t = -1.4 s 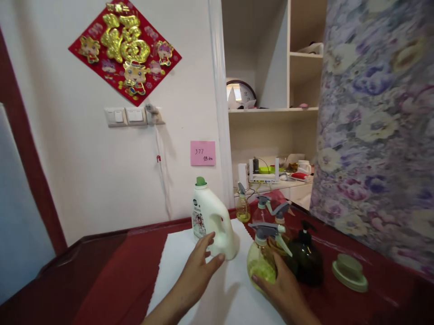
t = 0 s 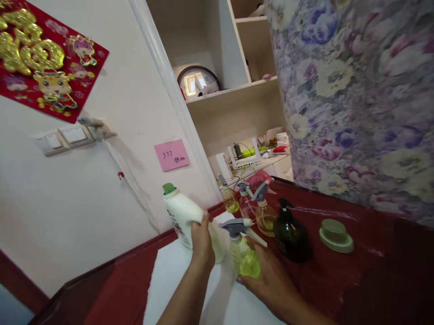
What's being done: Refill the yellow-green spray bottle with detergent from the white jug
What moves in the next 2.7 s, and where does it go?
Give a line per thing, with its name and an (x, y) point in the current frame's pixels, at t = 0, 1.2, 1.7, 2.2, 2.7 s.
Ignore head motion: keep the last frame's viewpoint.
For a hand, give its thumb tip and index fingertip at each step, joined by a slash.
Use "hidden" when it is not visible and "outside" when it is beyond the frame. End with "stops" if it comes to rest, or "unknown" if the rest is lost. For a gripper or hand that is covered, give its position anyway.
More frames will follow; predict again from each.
white detergent jug with green spout: (190, 224) (191, 239) stops
yellow-green spray bottle: (244, 252) (243, 254) (245, 254) (246, 256) (244, 261)
left hand: (206, 208)/(207, 217) (180, 241)/(175, 248) (178, 243)/(176, 240) (156, 272)/(160, 270) (184, 279)/(183, 267)
right hand: (243, 276)/(241, 243) (243, 280)/(242, 246) (244, 281)/(243, 243) (244, 280)/(245, 243) (242, 287)/(243, 246)

